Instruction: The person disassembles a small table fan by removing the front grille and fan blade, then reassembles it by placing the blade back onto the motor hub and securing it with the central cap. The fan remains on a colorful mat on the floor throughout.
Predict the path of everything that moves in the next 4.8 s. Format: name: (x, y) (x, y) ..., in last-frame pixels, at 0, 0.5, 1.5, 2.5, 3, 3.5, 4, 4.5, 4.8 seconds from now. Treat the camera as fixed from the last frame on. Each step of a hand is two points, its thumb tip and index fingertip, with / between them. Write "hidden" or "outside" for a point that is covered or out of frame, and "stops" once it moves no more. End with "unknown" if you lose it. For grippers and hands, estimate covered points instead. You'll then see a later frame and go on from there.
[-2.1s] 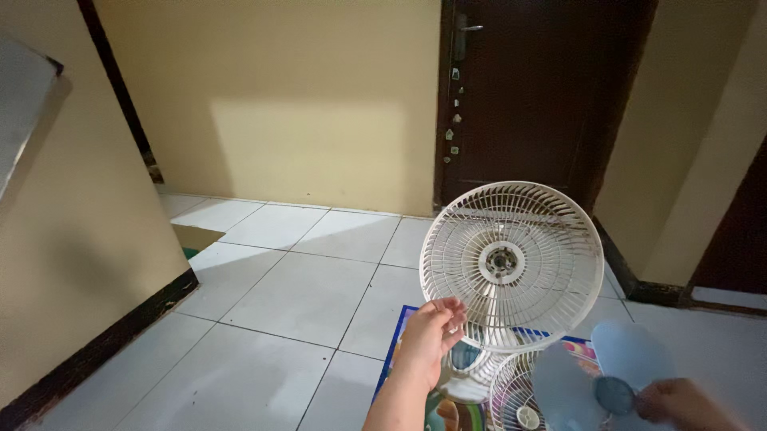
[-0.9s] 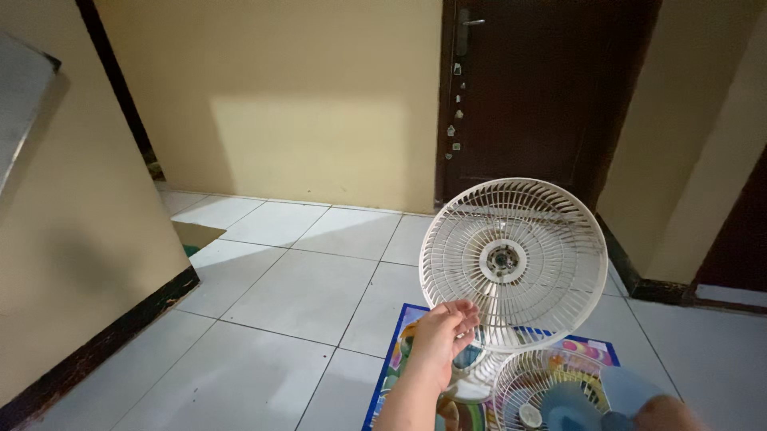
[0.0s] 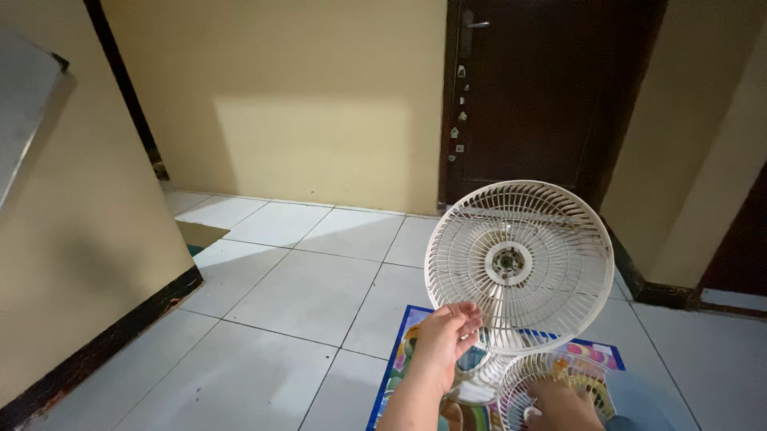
blue three-blade fan propeller: (621, 423) (621, 423) (621, 423) (621, 423) (628, 419) (623, 419) (635, 412) (599, 394) (597, 396)
left hand: (462, 316)/(473, 310) (463, 317)/(474, 310) (465, 319)/(475, 314) (499, 338)/(510, 332) (566, 401)/(568, 394) outside/(572, 406) (586, 426)/(579, 407) (569, 391)/(573, 368) (572, 380)/(572, 360)
right hand: (532, 420)/(532, 397) (528, 426)/(525, 398) (541, 429)/(539, 399) outside/(581, 403) outside/(591, 413) outside/(584, 414) (607, 421)/(592, 408) (604, 403)/(606, 398) (606, 401)/(600, 399)

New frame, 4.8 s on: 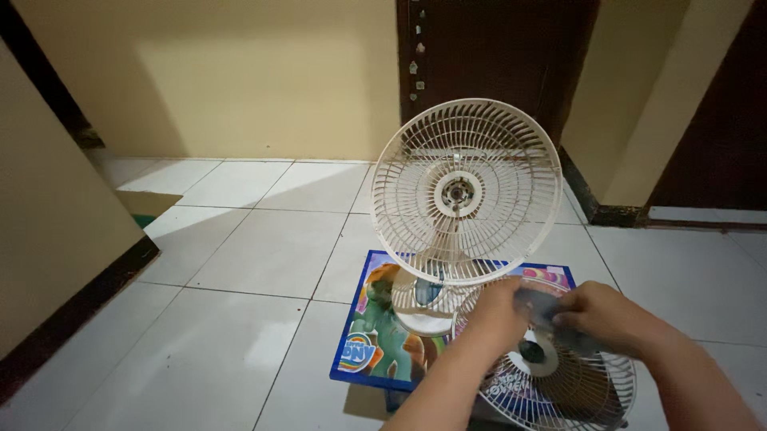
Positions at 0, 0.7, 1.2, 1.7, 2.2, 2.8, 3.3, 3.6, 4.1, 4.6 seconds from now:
blue three-blade fan propeller: (548, 317) (539, 311) (520, 271) (506, 227) (481, 212) (452, 208) (456, 210) (464, 212) (470, 218) (467, 219)
left hand: (526, 306)/(527, 288) (502, 266)/(489, 245) (469, 248)/(467, 234) (490, 252)/(477, 224) (499, 243)/(475, 202) (450, 223)/(465, 212) (437, 220)/(458, 224) (437, 221)/(460, 220) (438, 222)/(456, 225) (436, 225)/(460, 244)
right hand: (558, 322)/(553, 321) (557, 278)/(556, 283) (564, 241)/(553, 243) (553, 215)/(548, 212) (502, 229)/(502, 210) (458, 256)/(444, 210) (501, 230)/(503, 196) (531, 218)/(552, 187) (538, 216)/(548, 198) (548, 226)/(564, 208)

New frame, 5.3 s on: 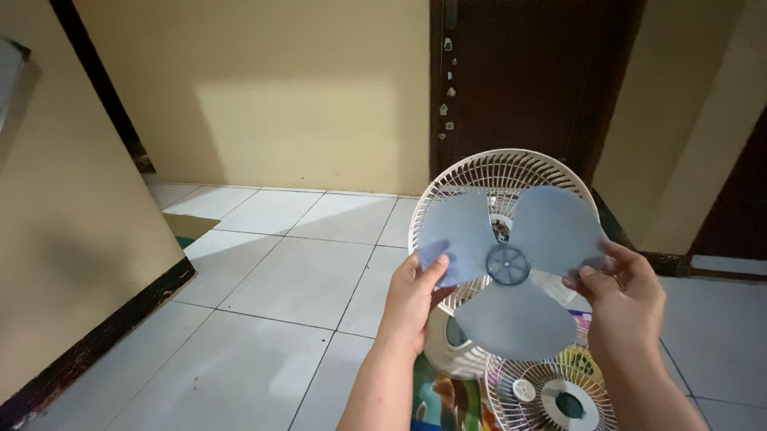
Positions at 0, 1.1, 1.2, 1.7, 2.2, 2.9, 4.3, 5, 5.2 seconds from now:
blue three-blade fan propeller: (507, 265) (509, 271) (509, 271) (510, 271) (513, 266) (504, 256) (514, 254) (509, 246) (509, 248)
left hand: (443, 255)/(448, 249) (442, 263)/(447, 249) (442, 264)/(447, 252) (445, 265)/(447, 255) (448, 265)/(435, 251) (439, 264)/(430, 244) (445, 260)/(436, 239) (439, 258)/(430, 227) (439, 262)/(430, 231)
right hand: (591, 268)/(602, 246) (583, 276)/(597, 258) (585, 275)/(596, 258) (581, 280)/(592, 266) (581, 267)/(591, 253) (570, 262)/(579, 250) (581, 254)/(586, 242) stops

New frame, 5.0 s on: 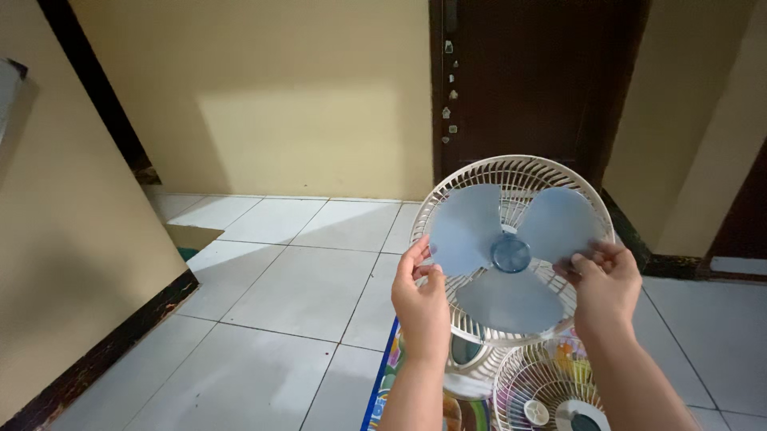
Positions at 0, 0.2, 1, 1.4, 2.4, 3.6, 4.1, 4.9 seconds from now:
left hand: (438, 268)/(427, 236) (438, 272)/(428, 240) (439, 274)/(430, 244) (439, 274)/(430, 243) (440, 276)/(427, 245) (437, 267)/(415, 243) (438, 268)/(419, 248) (437, 267)/(422, 252)

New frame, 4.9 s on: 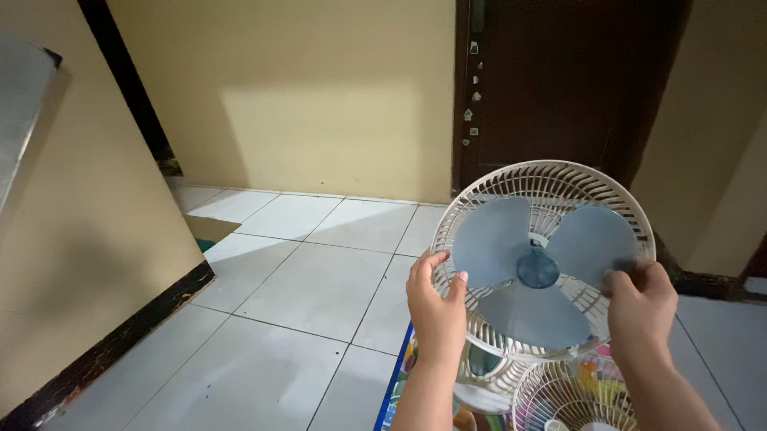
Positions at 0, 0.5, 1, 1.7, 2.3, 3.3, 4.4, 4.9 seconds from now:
left hand: (464, 275)/(448, 257) (464, 275)/(448, 255) (463, 277)/(447, 259) (463, 281)/(447, 262) (465, 283)/(448, 264) (467, 287)/(448, 263) (475, 286)/(451, 261) (482, 285)/(459, 258)
right hand: (612, 273)/(617, 266) (612, 275)/(617, 270) (609, 275)/(615, 269) (613, 274)/(610, 267) (607, 273)/(609, 269) (579, 272)/(603, 270) (568, 270)/(597, 274) (567, 273)/(601, 283)

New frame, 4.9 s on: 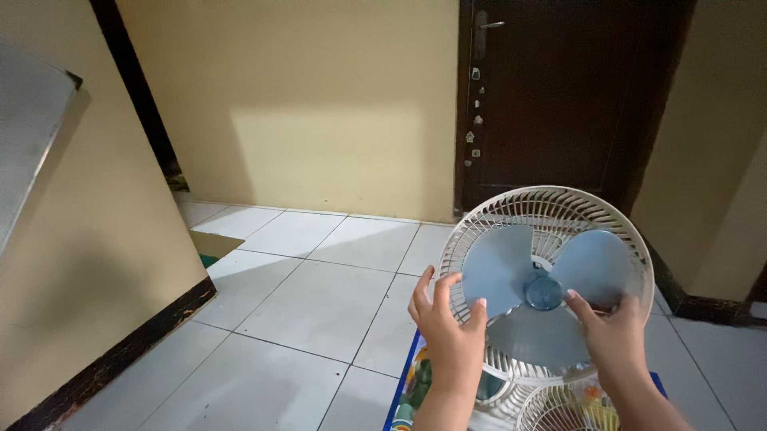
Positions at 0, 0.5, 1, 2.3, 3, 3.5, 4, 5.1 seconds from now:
left hand: (484, 306)/(462, 279) (484, 306)/(463, 295) (483, 308)/(471, 298) (448, 287)/(447, 278) (456, 302)/(450, 277) (464, 308)/(449, 279) (479, 323)/(447, 275) (485, 330)/(449, 276)
right hand: (568, 295)/(603, 305) (568, 300)/(641, 273) (537, 313)/(561, 271) (525, 308)/(558, 278) (525, 304)/(565, 280) (523, 301)/(563, 280) stops

